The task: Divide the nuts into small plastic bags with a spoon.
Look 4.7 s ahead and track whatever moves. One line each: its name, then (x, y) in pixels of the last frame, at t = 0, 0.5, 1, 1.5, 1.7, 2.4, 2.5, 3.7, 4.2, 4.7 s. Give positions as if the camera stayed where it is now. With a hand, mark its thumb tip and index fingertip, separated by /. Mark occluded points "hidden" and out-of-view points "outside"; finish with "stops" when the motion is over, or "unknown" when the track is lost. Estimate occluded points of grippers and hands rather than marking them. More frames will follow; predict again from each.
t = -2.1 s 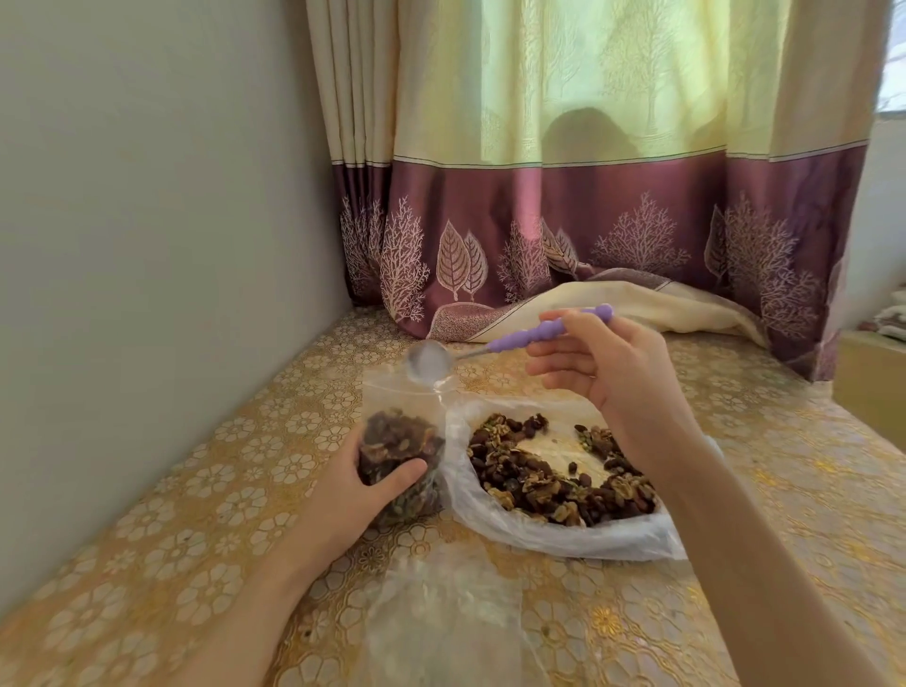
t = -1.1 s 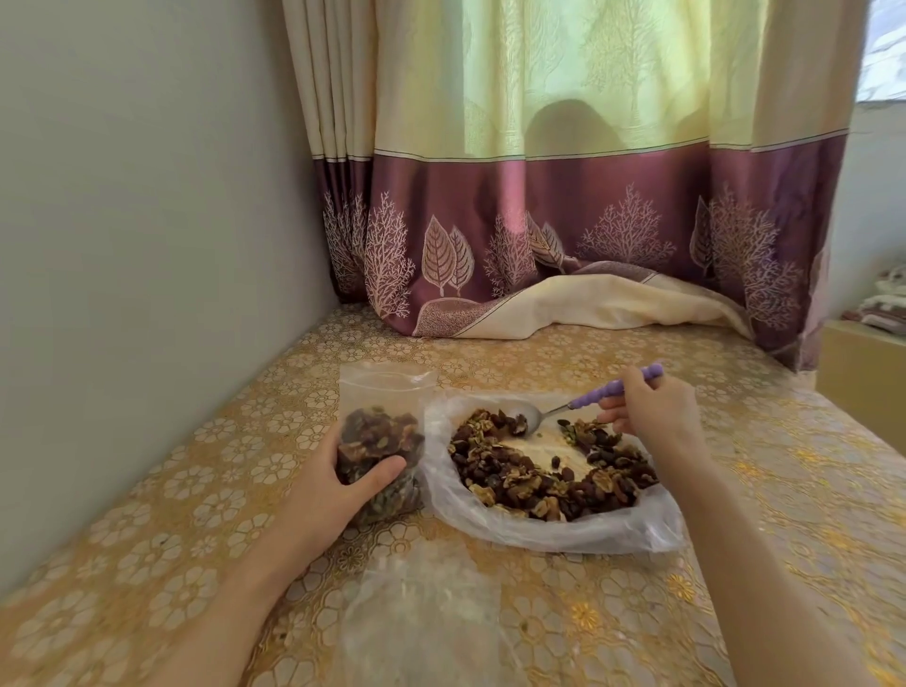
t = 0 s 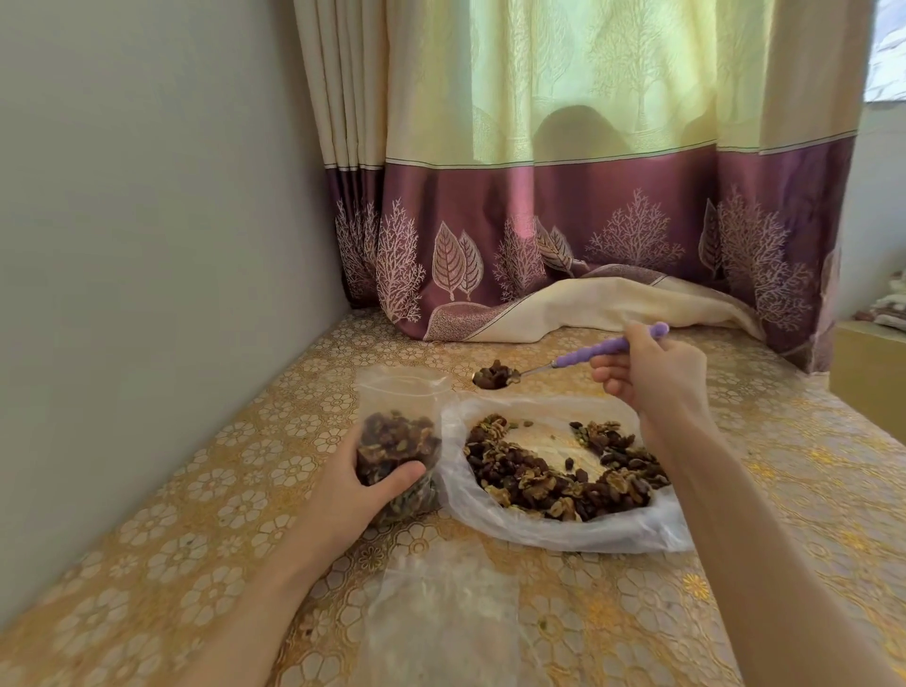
metal spoon with purple handle: (569, 358) (476, 333) (547, 343) (658, 428) (650, 445) (640, 444) (638, 435) (544, 321) (640, 419) (594, 433)
right hand: (625, 331)/(600, 351) (525, 282)/(503, 318) (610, 316)/(582, 336) (715, 390)/(683, 418) (708, 402)/(671, 436) (701, 408)/(664, 444) (699, 400)/(652, 438) (607, 273)/(578, 307) (683, 385)/(664, 411) (640, 403)/(621, 426)

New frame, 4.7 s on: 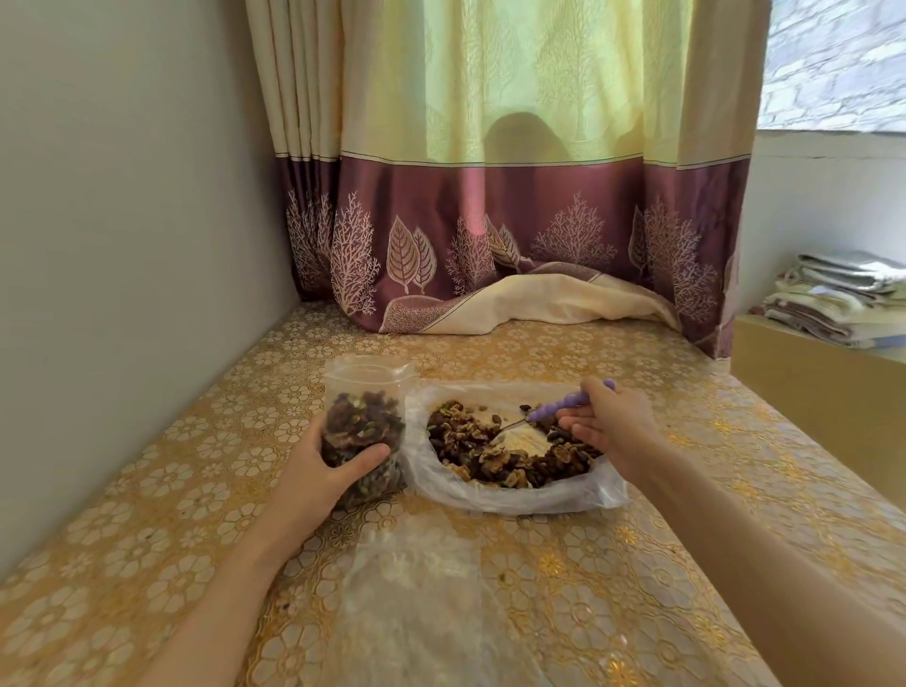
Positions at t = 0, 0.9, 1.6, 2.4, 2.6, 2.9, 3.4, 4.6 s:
metal spoon with purple handle: (542, 412) (468, 329) (502, 320) (593, 444) (606, 449) (633, 458) (633, 458) hidden
small clear zip bag full of nuts: (365, 432) (364, 430) (352, 429) (542, 495) (575, 502) (570, 516) (582, 521) (579, 526)
left hand: (391, 451)/(362, 401) (392, 451)/(362, 401) (380, 431)/(353, 393) (572, 519)/(549, 461) (609, 520)/(583, 456) (605, 565)/(571, 480) (612, 586)/(579, 495) (533, 456)/(537, 441)
right hand: (581, 385)/(565, 405) (519, 296)/(501, 315) (555, 306)/(534, 318) (643, 436)/(647, 423) (653, 429)/(625, 429) (593, 533)/(571, 484) (591, 580)/(570, 516) (637, 461)/(614, 465)

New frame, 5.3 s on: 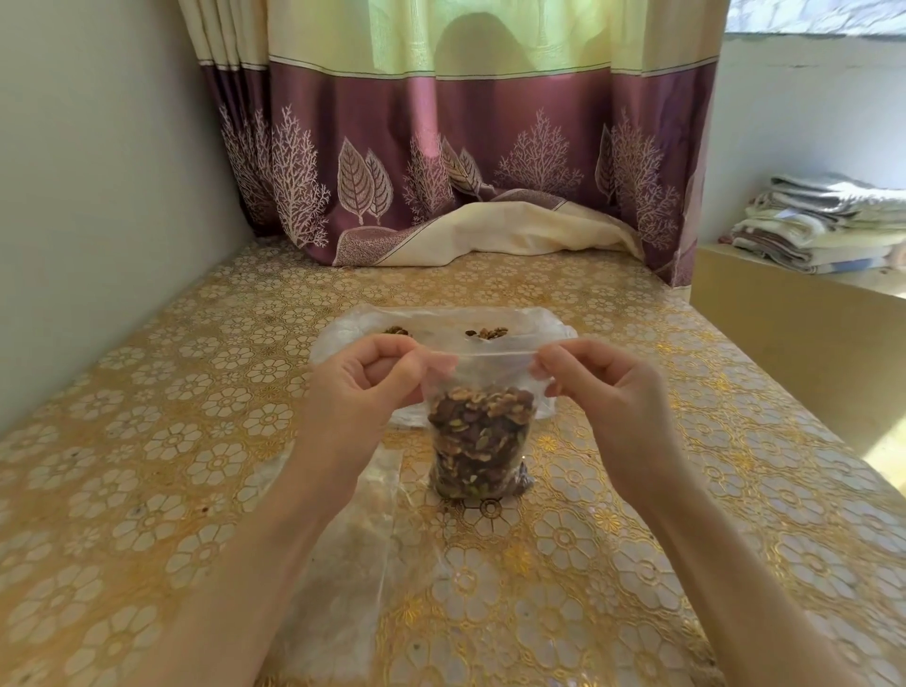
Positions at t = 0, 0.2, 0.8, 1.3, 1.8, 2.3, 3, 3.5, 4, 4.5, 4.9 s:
small clear zip bag full of nuts: (481, 424) (481, 425) (483, 433) (485, 430) (485, 432) (486, 433) (488, 440) (486, 443) (486, 437) (484, 427) (477, 417)
left hand: (436, 353)/(437, 356) (426, 358)/(440, 355) (442, 360)/(459, 366) (452, 367)/(453, 373) (461, 372)/(471, 377) (468, 381)/(484, 379) (488, 386)/(490, 380) (491, 383)/(490, 385) (466, 376)/(471, 381) (445, 365)/(423, 374) (485, 455)/(475, 389)
right hand: (539, 351)/(528, 360) (530, 357)/(527, 367) (523, 363)/(513, 368) (522, 363)/(522, 369) (514, 369)/(516, 374) (502, 378)/(503, 375) (492, 387)/(488, 381) (493, 390)/(487, 388) (507, 385)/(515, 387) (549, 360)/(543, 361) (539, 359)/(542, 344)

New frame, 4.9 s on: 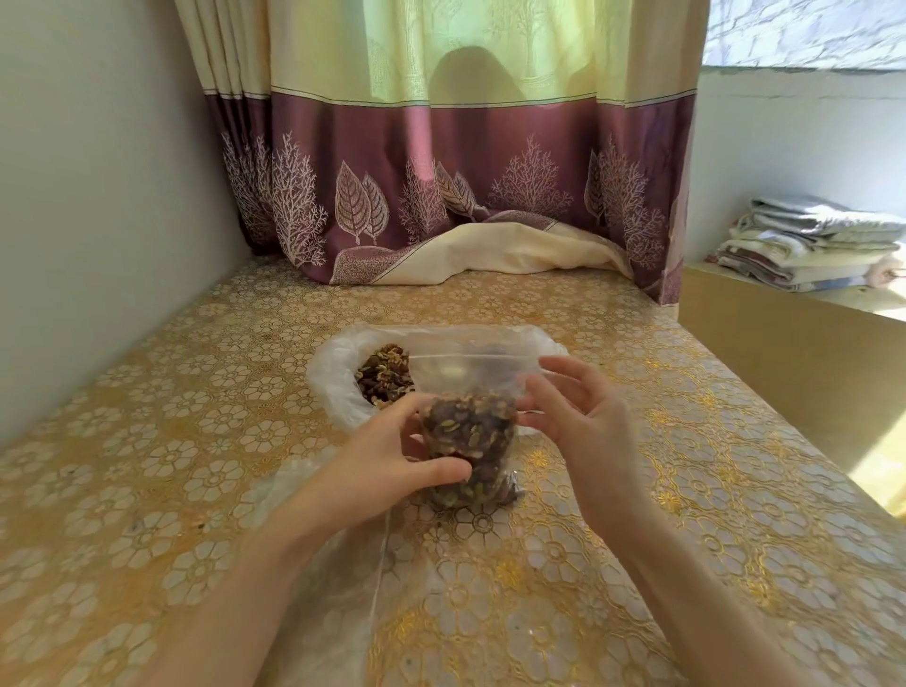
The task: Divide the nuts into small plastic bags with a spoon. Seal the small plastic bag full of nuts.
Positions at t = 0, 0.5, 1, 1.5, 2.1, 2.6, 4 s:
small clear zip bag full of nuts: (469, 432) (494, 339) (607, 308) (579, 337) (583, 347) stops
small clear zip bag: (327, 585) (327, 585) (327, 585) (327, 585) (289, 569) (305, 467) (374, 397)
left hand: (477, 468)/(467, 405) (438, 365)/(469, 334) (328, 392)/(313, 364) (328, 395)/(321, 388) (309, 412)/(321, 413) (283, 369)/(300, 375) (401, 409)/(396, 432)
right hand: (529, 375)/(531, 361) (475, 376)/(516, 312) (604, 322)/(628, 297) (575, 330)/(594, 312) (343, 490)/(363, 444) (414, 408)/(416, 412) (395, 424)/(384, 426)

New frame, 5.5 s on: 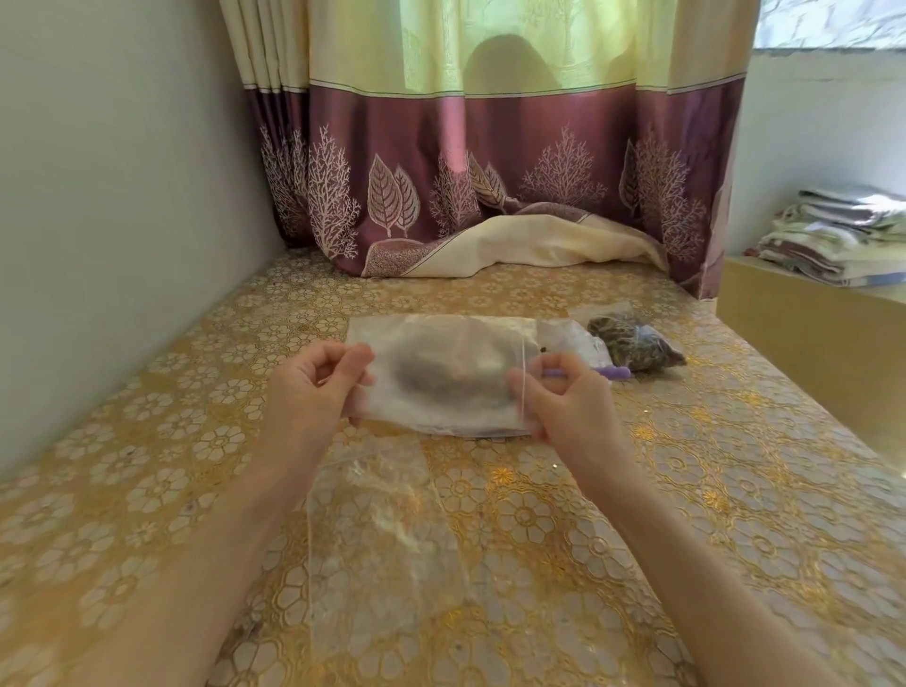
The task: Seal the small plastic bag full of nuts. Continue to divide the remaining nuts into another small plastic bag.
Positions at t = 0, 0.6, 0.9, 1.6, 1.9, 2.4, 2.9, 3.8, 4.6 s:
metal spoon with purple handle: (552, 373) (552, 373) (552, 373) (552, 373) (552, 373) (552, 373) (553, 373) (532, 364) (478, 302)
small clear zip bag: (442, 375) (434, 380) (428, 383) (416, 411) (418, 418) (421, 423) (363, 378) (348, 378) (342, 388)
left hand: (367, 344)/(374, 357) (360, 343)/(363, 382) (352, 336)/(353, 377) (455, 471)/(443, 345) (455, 466)/(456, 375) (450, 446)/(451, 384) (380, 367)/(361, 333) (367, 364)/(350, 340) (359, 367)/(337, 341)
right hand: (511, 371)/(514, 375) (492, 379)/(484, 367) (481, 380)/(479, 363) (440, 437)/(431, 379) (447, 438)/(432, 387) (455, 435)/(449, 402) (576, 359)/(600, 363) (572, 333)/(548, 365) (526, 274)/(507, 293)

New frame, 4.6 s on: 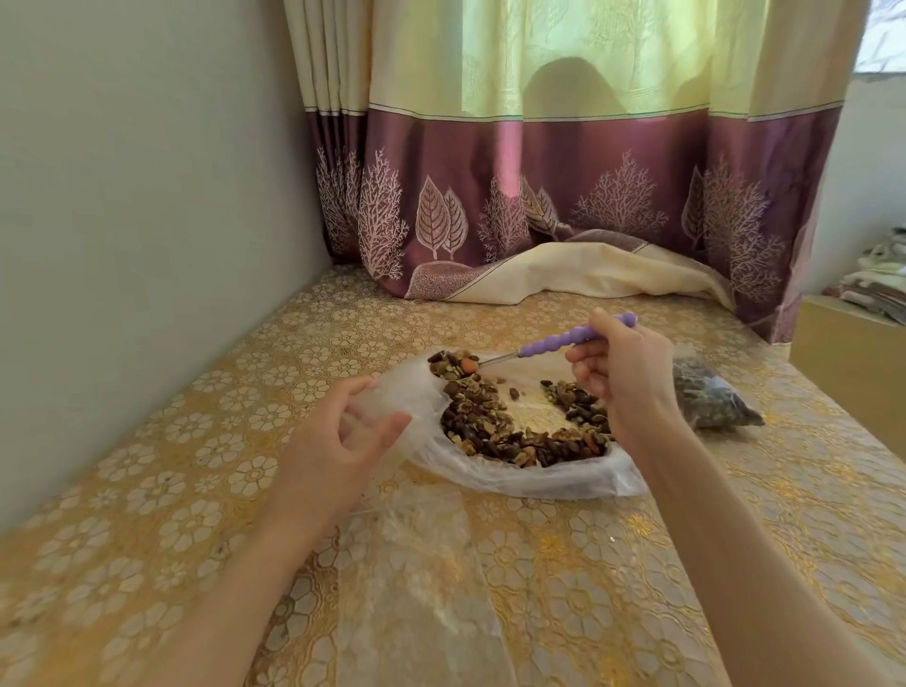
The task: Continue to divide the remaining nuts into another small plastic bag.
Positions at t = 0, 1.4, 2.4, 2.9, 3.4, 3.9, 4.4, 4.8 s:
metal spoon with purple handle: (535, 348) (586, 365) (548, 363) (453, 343) (448, 315) (584, 364) (535, 393) (553, 374)
small clear zip bag: (382, 425) (350, 410) (368, 423) (361, 427) (358, 413) (359, 411) (363, 412) (369, 416)
left hand: (405, 415)/(382, 380) (357, 371)/(349, 358) (386, 397)/(367, 373) (383, 382)/(364, 370) (348, 364)/(349, 352) (342, 365)/(352, 357) (349, 368)/(354, 358) (367, 379)/(366, 362)
right hand: (590, 320)/(568, 342) (627, 329)/(607, 351) (597, 353)/(580, 358) (505, 300)/(490, 337) (506, 284)/(483, 306) (626, 321)/(600, 356) (582, 358)/(563, 388) (606, 350)/(583, 370)

